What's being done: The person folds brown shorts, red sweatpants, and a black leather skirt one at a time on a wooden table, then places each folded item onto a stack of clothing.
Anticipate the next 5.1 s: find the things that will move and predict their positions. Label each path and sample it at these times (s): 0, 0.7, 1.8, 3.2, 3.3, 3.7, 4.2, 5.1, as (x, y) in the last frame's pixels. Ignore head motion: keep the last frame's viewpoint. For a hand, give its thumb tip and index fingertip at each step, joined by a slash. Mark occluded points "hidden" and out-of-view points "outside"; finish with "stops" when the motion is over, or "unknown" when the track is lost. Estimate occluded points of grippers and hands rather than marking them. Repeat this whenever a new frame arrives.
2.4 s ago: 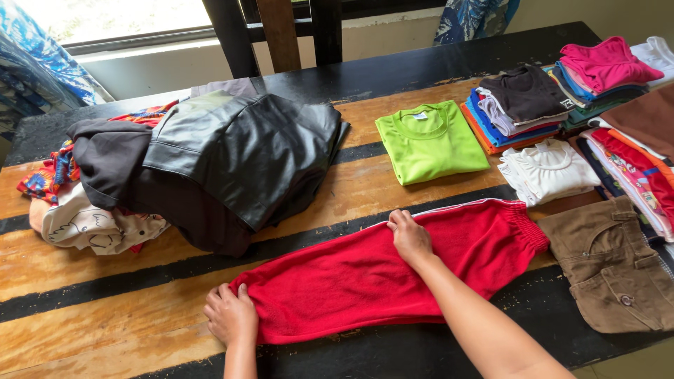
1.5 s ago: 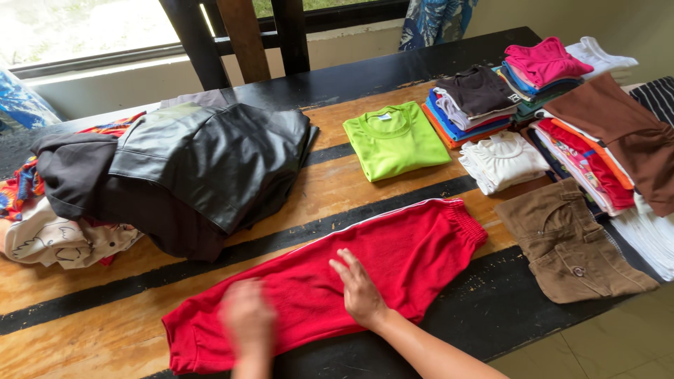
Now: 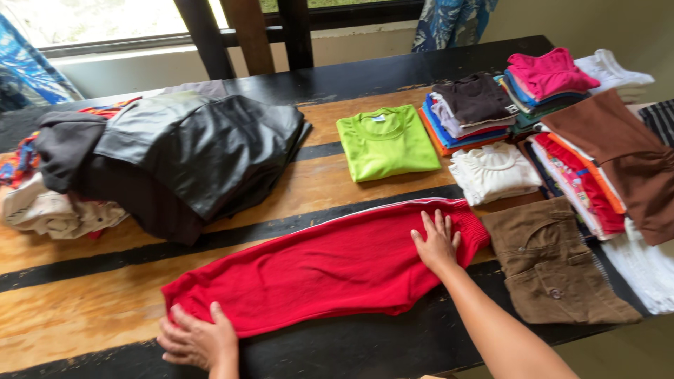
red sweatpants: (329, 270) (320, 276) (360, 268) (394, 262) (393, 264) (399, 265) (401, 276) (421, 291)
left hand: (216, 302)/(172, 306) (179, 290)/(181, 284) (339, 269)/(338, 259) (335, 267)/(323, 256) (333, 269)/(323, 263) (336, 277)/(324, 281) (334, 291)/(322, 286) (396, 303)/(397, 287)
right hand: (412, 232)/(424, 211) (295, 324)/(304, 279) (387, 247)/(379, 235) (381, 289)/(385, 264) (368, 315)/(371, 285) (382, 368)/(375, 341) (396, 365)/(399, 365) (428, 257)/(433, 245)

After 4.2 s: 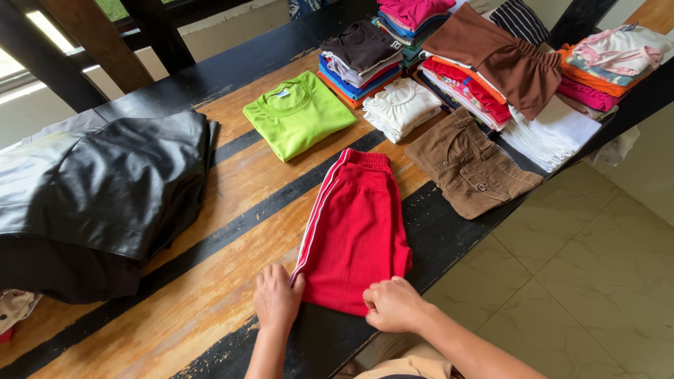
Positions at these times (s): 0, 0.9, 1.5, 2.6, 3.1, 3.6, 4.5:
red sweatpants: (353, 234) (375, 239) (376, 227) (368, 221) (371, 225) stops
left hand: (298, 274)/(285, 274) (357, 259)/(353, 246) (343, 204)/(331, 181) (339, 199)/(333, 184) (348, 207)/(337, 187) (327, 239)/(321, 218) (346, 309)/(353, 282)
right hand: (377, 312)/(379, 311) (372, 208)/(373, 196) (362, 180)/(375, 172) (355, 174)/(361, 156) (360, 198)/(359, 174) (397, 215)/(386, 188) (368, 302)/(363, 265)

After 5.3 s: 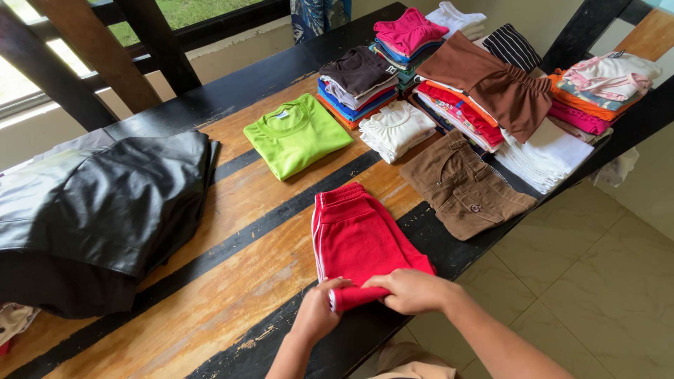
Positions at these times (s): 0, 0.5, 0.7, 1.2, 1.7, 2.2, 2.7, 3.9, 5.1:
red sweatpants: (363, 247) (366, 239) (365, 236) (361, 225) (358, 218) (357, 216) (357, 216) (352, 264) (475, 176)
left hand: (342, 305)/(351, 282) (339, 261)/(337, 260) (338, 250)/(337, 252) (341, 260)/(334, 250) (322, 227)/(317, 235) (344, 219)/(333, 194) (344, 214)/(325, 195) (309, 271)/(304, 278) (448, 176)/(439, 160)
right hand: (386, 301)/(361, 288) (420, 273)/(403, 242) (405, 248)/(399, 238) (392, 213)/(386, 205) (385, 196)/(378, 191) (350, 216)/(344, 195) (344, 214)/(334, 192) (379, 254)/(381, 257) (525, 172)/(508, 167)

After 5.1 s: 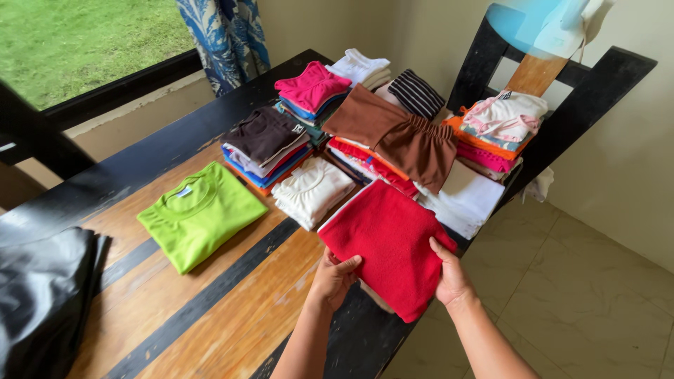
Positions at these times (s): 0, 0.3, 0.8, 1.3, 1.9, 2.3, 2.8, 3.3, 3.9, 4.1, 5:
black leather skirt: (44, 295) (44, 295) (44, 295) (44, 295) (44, 295) (44, 295) (44, 295) (44, 295) outside (43, 358) (147, 366)
left hand: (357, 258)/(348, 237) (357, 251)/(351, 252) (365, 242)/(342, 219) (377, 241)/(360, 215) (376, 317)/(352, 262) (268, 378)/(237, 340) outside outside outside outside outside
right hand: (433, 241)/(419, 233) (425, 238)/(414, 240) (425, 237)/(459, 223) (380, 241)/(382, 217) (372, 249)/(380, 224) (282, 364)/(273, 334) outside outside outside outside outside

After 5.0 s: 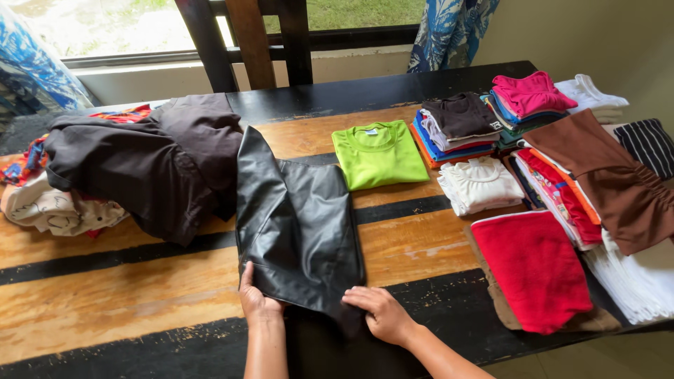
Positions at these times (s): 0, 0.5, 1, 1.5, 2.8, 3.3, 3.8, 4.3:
black leather skirt: (297, 230) (361, 216) (375, 235) (371, 234) (352, 276) (361, 262) stops
left hand: (253, 261)/(260, 252) (398, 275)/(376, 215) (335, 275)/(327, 263) (358, 268)/(381, 288) (290, 352)/(283, 365) (269, 304)/(248, 308) (283, 296)/(263, 302) (286, 282)/(276, 289)
right hand: (370, 312)/(347, 300) (396, 244)/(385, 245) (439, 252)/(422, 253) (418, 270)/(406, 264) (427, 246)/(419, 237) (436, 220)/(442, 212) (422, 223)/(432, 201) (448, 242)/(456, 245)

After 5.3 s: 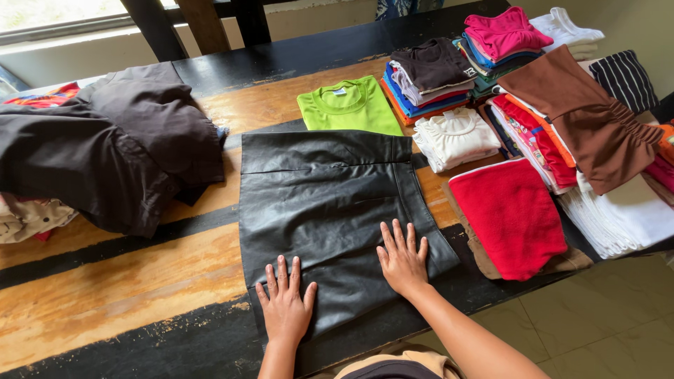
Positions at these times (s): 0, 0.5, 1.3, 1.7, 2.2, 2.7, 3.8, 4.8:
left hand: (314, 285)/(295, 259) (366, 332)/(348, 287) (282, 336)/(281, 330) (260, 269)/(258, 266) (268, 252)/(245, 240) (269, 253)/(255, 234) (284, 251)/(257, 236) (279, 198)/(280, 170)
right hand: (378, 250)/(384, 223) (394, 306)/(384, 278) (444, 272)/(427, 269) (427, 223)/(436, 219) (407, 212)/(403, 195) (407, 213)/(403, 195) (406, 220)/(403, 196) (390, 189)/(393, 160)

